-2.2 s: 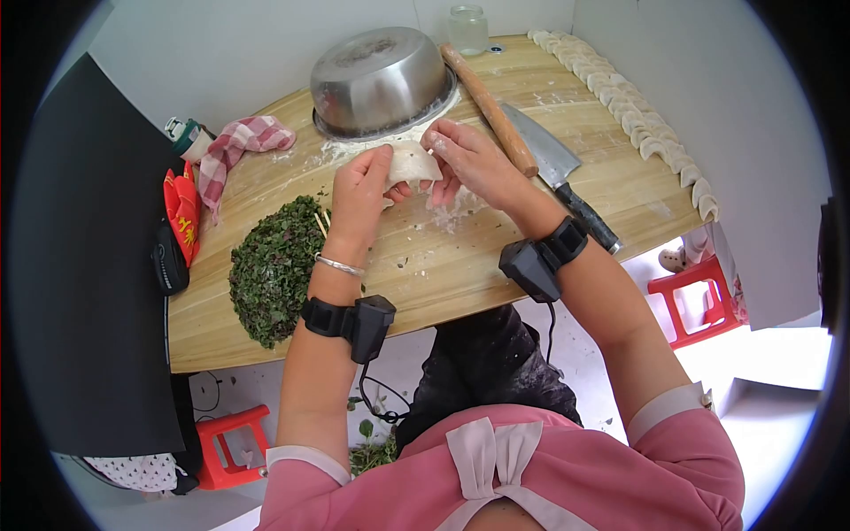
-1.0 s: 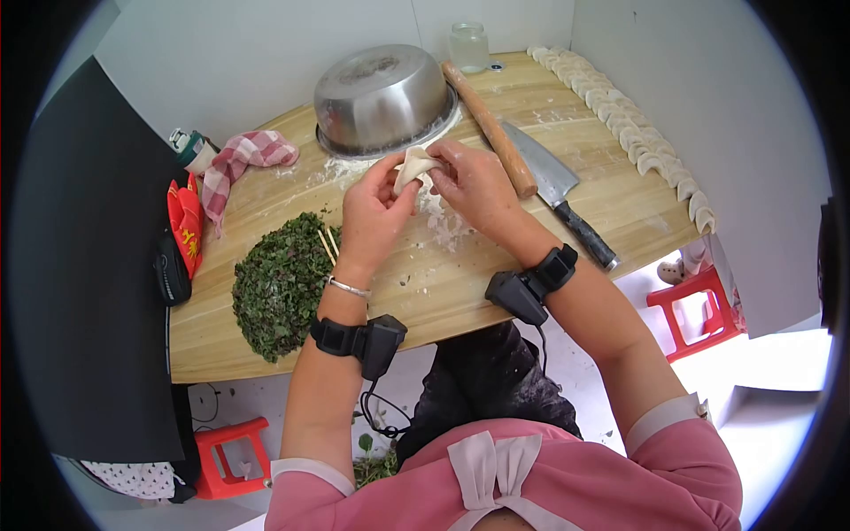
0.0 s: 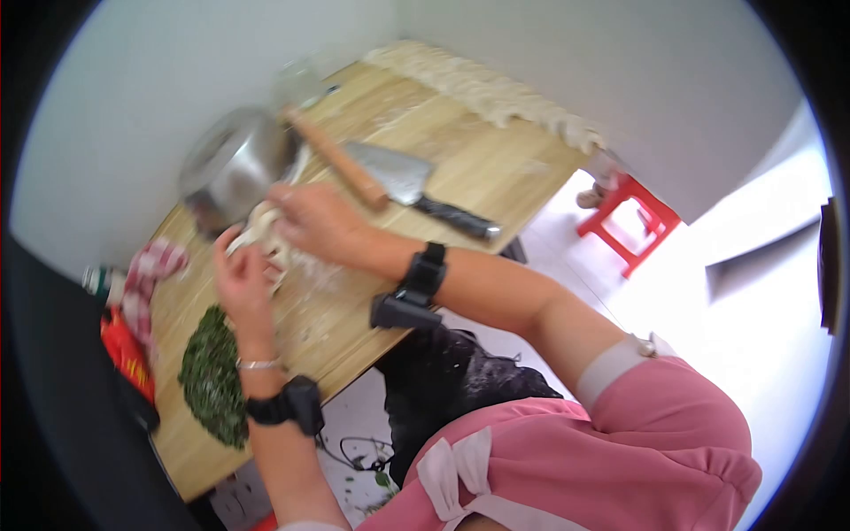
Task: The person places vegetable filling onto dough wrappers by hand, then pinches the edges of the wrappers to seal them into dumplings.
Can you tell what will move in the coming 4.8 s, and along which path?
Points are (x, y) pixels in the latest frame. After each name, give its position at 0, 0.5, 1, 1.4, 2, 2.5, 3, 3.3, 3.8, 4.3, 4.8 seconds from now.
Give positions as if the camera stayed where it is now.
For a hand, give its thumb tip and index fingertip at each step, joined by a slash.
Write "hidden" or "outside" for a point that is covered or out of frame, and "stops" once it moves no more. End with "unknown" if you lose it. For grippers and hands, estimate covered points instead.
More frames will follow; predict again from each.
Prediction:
crescent dumpling: (262, 228) (517, 119) stops
dumpling dough wrapper: hidden hidden hidden hidden (254, 274) (254, 274) (254, 274) (254, 274) (254, 274) (257, 263) (258, 237)
left hand: (253, 245)/(243, 229) (242, 242)/(246, 225) (241, 244)/(250, 230) (240, 243)/(252, 233) (170, 272)/(173, 263) (184, 268)/(185, 260) (236, 275)/(232, 258) (234, 266)/(228, 253) (231, 264)/(228, 264) (233, 249)/(233, 245) (219, 251)/(227, 244)
right hand: (282, 223)/(278, 206) (514, 123)/(511, 109) (528, 120)/(528, 111) (533, 117)/(533, 98) (244, 271)/(244, 255) (259, 239)/(258, 234) (272, 242)/(259, 235) (272, 240)/(262, 236) (273, 238)/(263, 236) (254, 249)/(253, 243) (237, 217)/(245, 223)

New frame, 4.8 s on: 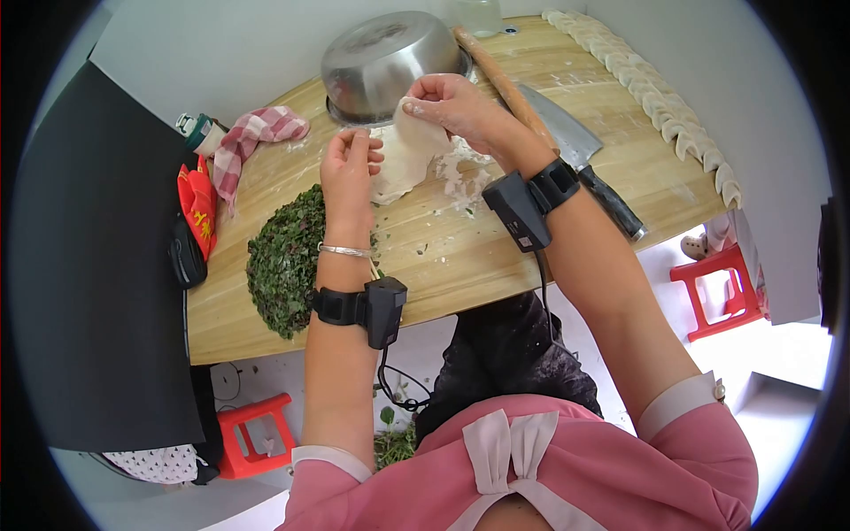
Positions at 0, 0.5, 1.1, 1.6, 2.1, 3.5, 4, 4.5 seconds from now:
dumpling dough wrapper: (420, 131) (396, 141) (256, 147) (210, 283) (254, 297) (291, 283) (291, 288) (307, 297)
pinch of chopped green filling: hidden hidden hidden hidden (319, 233) (293, 279) (293, 282) (311, 288)
left hand: (361, 131)/(369, 128) (381, 132)/(397, 115) (220, 153)/(240, 121) (185, 299)/(190, 262) (230, 308)/(236, 275) (262, 286)/(273, 257) (260, 298)/(273, 256) (269, 307)/(296, 253)
right hand: (401, 104)/(405, 113) (416, 88)/(416, 99) (367, 163)/(373, 162) (339, 277)/(340, 249) (321, 239)/(315, 229) (294, 210)/(292, 203) (315, 279)/(297, 268) (358, 326)/(352, 320)

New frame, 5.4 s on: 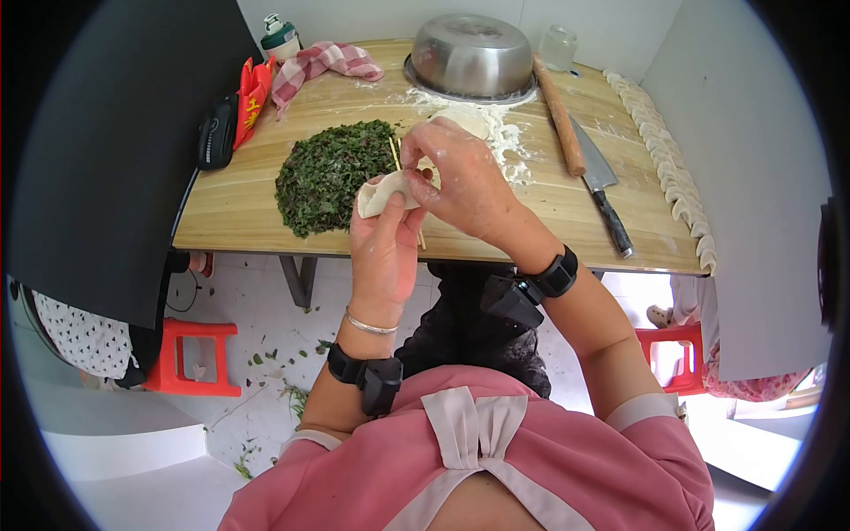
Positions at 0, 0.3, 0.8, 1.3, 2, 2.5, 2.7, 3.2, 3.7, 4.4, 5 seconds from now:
dumpling dough wrapper: (393, 191) (399, 196) (396, 201) (396, 204) (423, 218) (422, 222) (422, 221) (439, 229) (445, 239) (454, 250) (457, 254)
left hand: (397, 193)/(394, 169) (401, 192)/(398, 178) (384, 190)/(389, 188) (390, 191)/(389, 185) (420, 206)/(417, 199) (426, 210)/(425, 202) (428, 210)/(420, 200) (445, 222)/(441, 211) (443, 228)/(436, 217) stops
right hand: (414, 175)/(417, 160) (424, 180)/(424, 159) (433, 218)/(448, 199) (431, 223)/(439, 207) (447, 237)/(465, 223) (457, 241)/(466, 230) (454, 249)/(462, 220) (462, 233)/(473, 228) (458, 236)/(470, 230) (464, 241)/(471, 235) (470, 243)/(484, 236)

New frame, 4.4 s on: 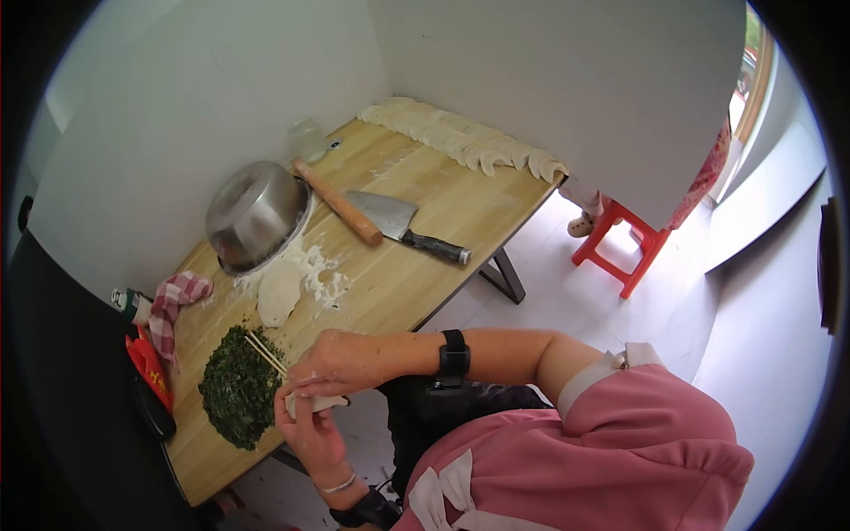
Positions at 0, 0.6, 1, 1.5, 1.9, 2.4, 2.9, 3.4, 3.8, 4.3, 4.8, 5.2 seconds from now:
dumpling dough wrapper: (313, 402) (319, 402) (315, 381) (309, 374) (307, 377) (313, 389) (317, 390) (317, 404) (315, 414) (301, 408) (318, 417) (334, 429)
left hand: (296, 393)/(296, 387) (296, 393)/(295, 383) (304, 382)/(305, 379) (306, 400)/(302, 407) (304, 400)/(301, 412) (314, 404)/(303, 418) (315, 404)/(304, 420) (308, 406)/(304, 422) (299, 413)/(303, 429) (287, 413)/(295, 428) (291, 412)/(300, 426) (304, 411)/(311, 420)
right hand: (304, 399)/(312, 386) (310, 395)/(320, 380) (324, 403)/(311, 386) (305, 381)/(307, 382) (307, 391)/(308, 390) (319, 406)/(316, 402) (320, 411)/(318, 402) (322, 427)/(317, 415) (321, 429)/(323, 423) (297, 410)/(292, 404) (303, 420)/(301, 418) (322, 438)/(334, 427)

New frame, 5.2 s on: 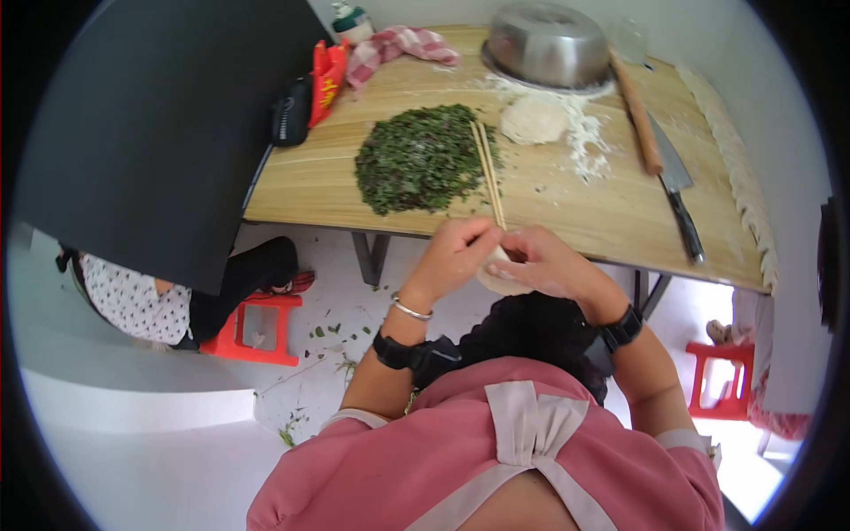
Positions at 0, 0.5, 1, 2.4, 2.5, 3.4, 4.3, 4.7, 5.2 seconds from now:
dumpling dough wrapper: (502, 272) (522, 259) (524, 241) (521, 221) (521, 220) (517, 226) (521, 217) (534, 205) (680, 206)
left hand: (495, 232)/(487, 244) (512, 221)/(504, 240) (504, 212)/(501, 232) (495, 208)/(496, 232) (506, 211)/(505, 234) (509, 216)/(523, 209) (516, 221)/(519, 194) (517, 217)/(513, 211) (510, 215)/(510, 217)
right hand: (488, 270)/(499, 270) (512, 245)/(498, 247) (521, 225)/(503, 226) (535, 206)/(530, 210) (535, 204)/(531, 208) (538, 208)/(533, 209) (534, 224)/(537, 187) (547, 215)/(544, 194) (691, 219)/(691, 202)

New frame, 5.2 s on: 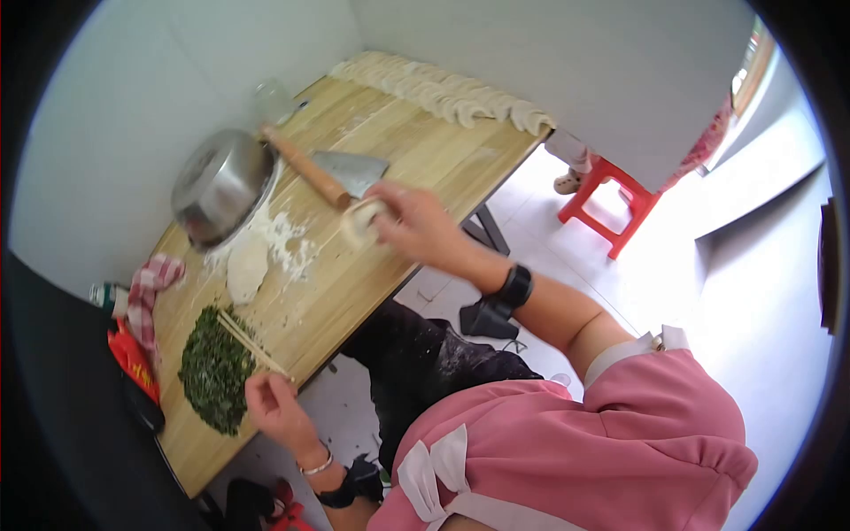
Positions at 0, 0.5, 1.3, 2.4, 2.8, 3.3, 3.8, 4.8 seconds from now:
dumpling dough wrapper: (363, 220) (480, 126) (481, 117) stops
left hand: (271, 376)/(273, 377) (274, 367)/(280, 373) (274, 364)/(280, 371) (251, 390)/(254, 393) (238, 373)/(243, 379) (231, 255)/(228, 244) (230, 264)/(226, 261) (228, 265)/(226, 271)
right hand: (381, 217)/(370, 203) (495, 122)/(489, 115) (494, 159)/(498, 150) (218, 240)/(228, 238) (237, 237)/(235, 239) (257, 213)/(253, 216) (254, 221)/(251, 225) (250, 238)/(241, 240)

